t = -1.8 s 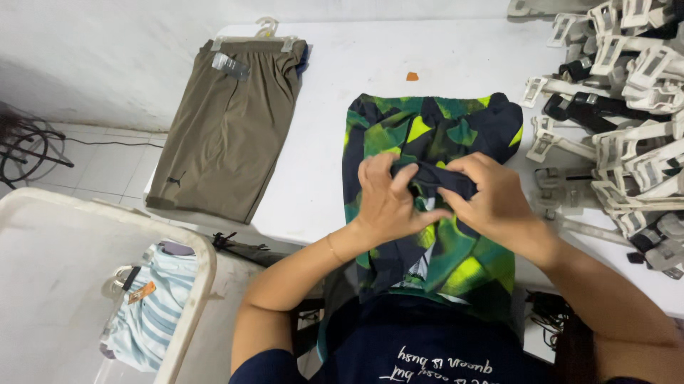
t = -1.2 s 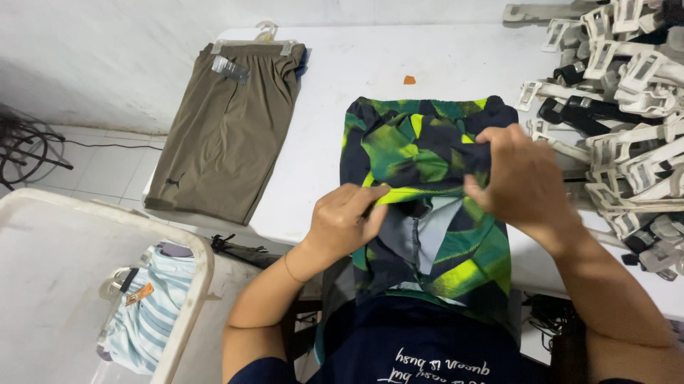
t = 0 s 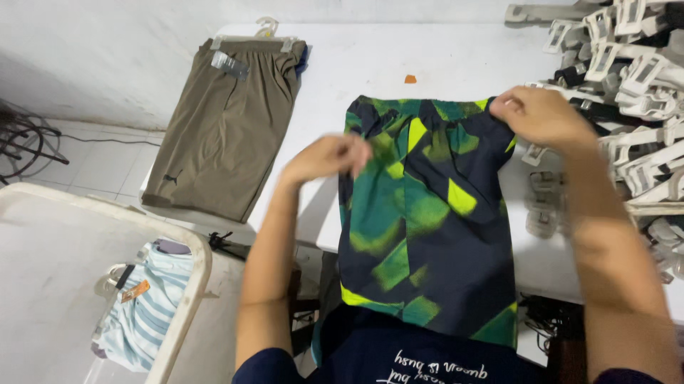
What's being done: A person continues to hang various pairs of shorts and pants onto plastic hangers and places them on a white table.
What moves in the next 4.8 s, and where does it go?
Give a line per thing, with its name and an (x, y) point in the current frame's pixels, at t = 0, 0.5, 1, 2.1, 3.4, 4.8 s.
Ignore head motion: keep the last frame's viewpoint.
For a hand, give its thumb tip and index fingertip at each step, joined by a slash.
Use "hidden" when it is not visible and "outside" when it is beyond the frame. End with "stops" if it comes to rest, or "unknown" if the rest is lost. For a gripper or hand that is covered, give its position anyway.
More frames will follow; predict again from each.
green and navy patterned shorts: (427, 219) (426, 196) (420, 190) (416, 203) (417, 223) (422, 219)
translucent plastic clip hanger: hidden hidden hidden (445, 156) (431, 173) outside
left hand: (357, 161)/(352, 175) (355, 101)/(350, 108) (354, 91)/(350, 101) (348, 110)/(337, 97) (351, 182)/(356, 165) (651, 199)/(656, 194)
right hand: (495, 110)/(502, 111) (507, 84)/(518, 84) (498, 100)/(509, 85) (432, 144)/(456, 122) (497, 179)/(499, 172) outside

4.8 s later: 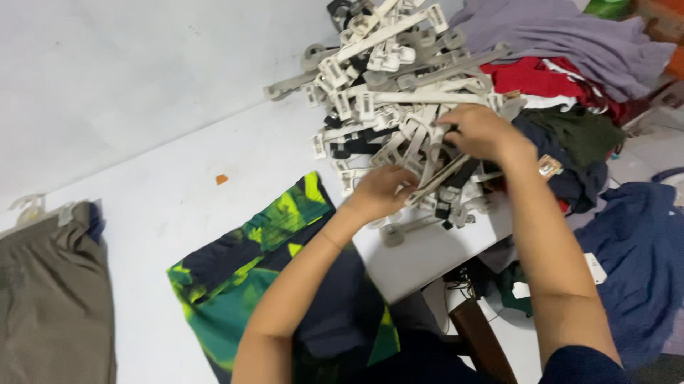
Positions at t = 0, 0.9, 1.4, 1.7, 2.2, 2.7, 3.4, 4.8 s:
translucent plastic clip hanger: (444, 179) (583, 114) (494, 124) (462, 119) (322, 156) (235, 231) (238, 232) (258, 228)
small clear plastic clip piece: hidden hidden hidden hidden (264, 189) (176, 270) (180, 270) (199, 264)
left hand: (412, 188)/(413, 182) (469, 182)/(475, 146) (456, 162)/(452, 149) (424, 150)/(421, 138) (285, 187)/(277, 177) (201, 267)/(189, 253) (185, 277)/(181, 255) (205, 265)/(200, 252)
right hand: (447, 139)/(438, 127) (507, 128)/(496, 119) (514, 121)/(511, 112) (494, 117)/(486, 103) (364, 146)/(354, 133) (277, 217)/(267, 207) (184, 281)/(184, 258) (201, 260)/(218, 254)

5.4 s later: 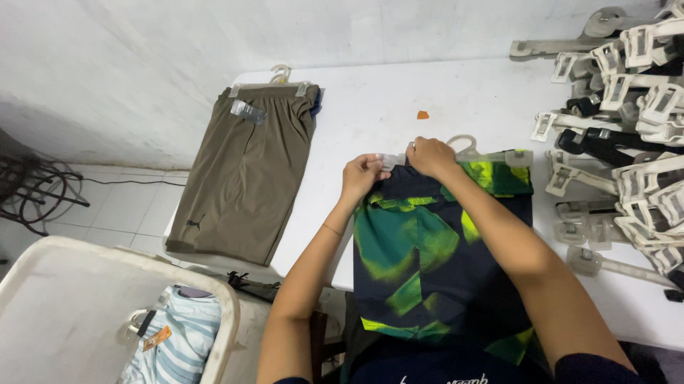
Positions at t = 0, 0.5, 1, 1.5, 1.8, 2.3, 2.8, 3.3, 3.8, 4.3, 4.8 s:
translucent plastic clip hanger: (462, 158) (476, 151) (462, 171) (459, 172) (455, 170) (452, 173) (444, 169) (453, 167) (451, 166) (445, 169) (442, 166)
small clear plastic clip piece: (389, 161) (393, 150) (386, 158) (386, 158) (386, 158) (386, 158) (381, 156) (394, 160) (408, 172) (379, 181) (383, 180)
left hand: (380, 165)/(382, 159) (387, 150)/(381, 145) (387, 201)/(386, 191) (380, 181)/(381, 177) (396, 186)/(394, 170) (390, 185)/(387, 175) (388, 183)/(384, 178) (389, 182)/(386, 177) (389, 181)/(389, 170) (384, 176)/(391, 174) (389, 185)/(389, 176)
right hand: (407, 148)/(419, 155) (417, 147)/(419, 141) (405, 181)/(399, 175) (398, 193)/(395, 174) (406, 184)/(400, 166) (402, 186)/(397, 174) (377, 157)/(385, 150) (395, 166)/(386, 146) (406, 177)/(398, 165) (385, 187)/(382, 183) (390, 186)/(386, 176)

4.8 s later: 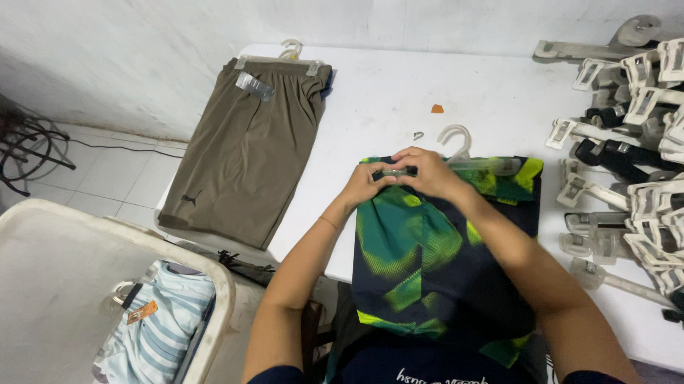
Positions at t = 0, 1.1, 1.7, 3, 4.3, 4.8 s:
small metal spring clip: (418, 135) (404, 161) hidden hidden hidden hidden
left hand: (398, 178)/(398, 169) (398, 180)/(396, 171) (399, 181)/(392, 173) (400, 187)/(397, 160) (494, 179)/(513, 157) (510, 189)/(516, 163)
right hand: (400, 180)/(396, 169) (403, 164)/(399, 157) (395, 165)/(401, 172) (398, 185)/(402, 170) (514, 178)/(513, 162) (518, 173)/(520, 163)

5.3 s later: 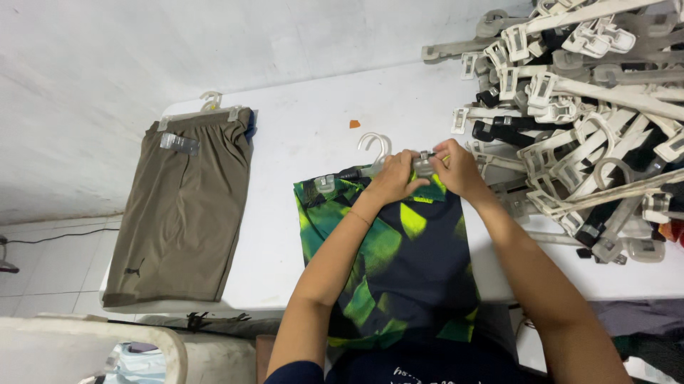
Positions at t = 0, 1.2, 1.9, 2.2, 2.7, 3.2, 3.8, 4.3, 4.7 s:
left hand: (427, 178)/(417, 157) (423, 168)/(414, 157) (422, 156)/(410, 144) (423, 155)/(412, 145) (427, 174)/(420, 155) (416, 161)/(415, 151) (409, 159)/(403, 163) (413, 167)/(404, 162) (399, 161)/(398, 155)
right hand: (428, 163)/(433, 149) (429, 176)/(427, 154) (432, 187)/(431, 182) (433, 155)/(440, 144) (441, 153)/(444, 144) (437, 153)/(443, 142) (439, 160)/(440, 150) (435, 164)/(442, 144) (427, 169)/(420, 145)

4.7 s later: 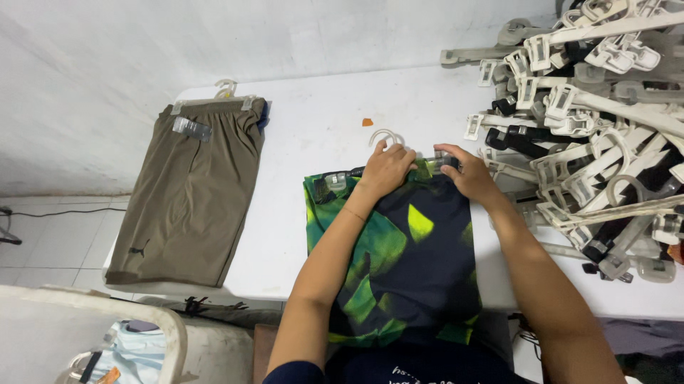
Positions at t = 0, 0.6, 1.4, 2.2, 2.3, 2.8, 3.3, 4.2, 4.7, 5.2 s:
green and navy patterned shorts: (393, 254) (393, 255) (385, 221) (380, 205) (377, 187) (378, 183) (377, 190) (218, 183) (175, 177) (181, 177)
translucent plastic clip hanger: (387, 169) (385, 170) (411, 123) (393, 72) (396, 63) (391, 66) (387, 62) (269, 88) (203, 83) (200, 89)
left hand: (412, 164)/(412, 158) (420, 164)/(415, 167) (431, 237)/(434, 211) (322, 263)/(317, 245) (322, 249)/(294, 231) (428, 342)/(441, 322) (323, 257)/(306, 249) (107, 271)/(75, 291) (75, 242)/(67, 233) (122, 230)/(88, 255)
right hand: (440, 173)/(435, 149) (430, 187)/(431, 155) (454, 146)/(460, 134) (444, 84)/(448, 71) (447, 84)/(452, 71) (441, 84)/(447, 73) (436, 81)/(440, 66) (310, 95)/(313, 86) (235, 92)/(242, 86) (228, 97)/(239, 92)

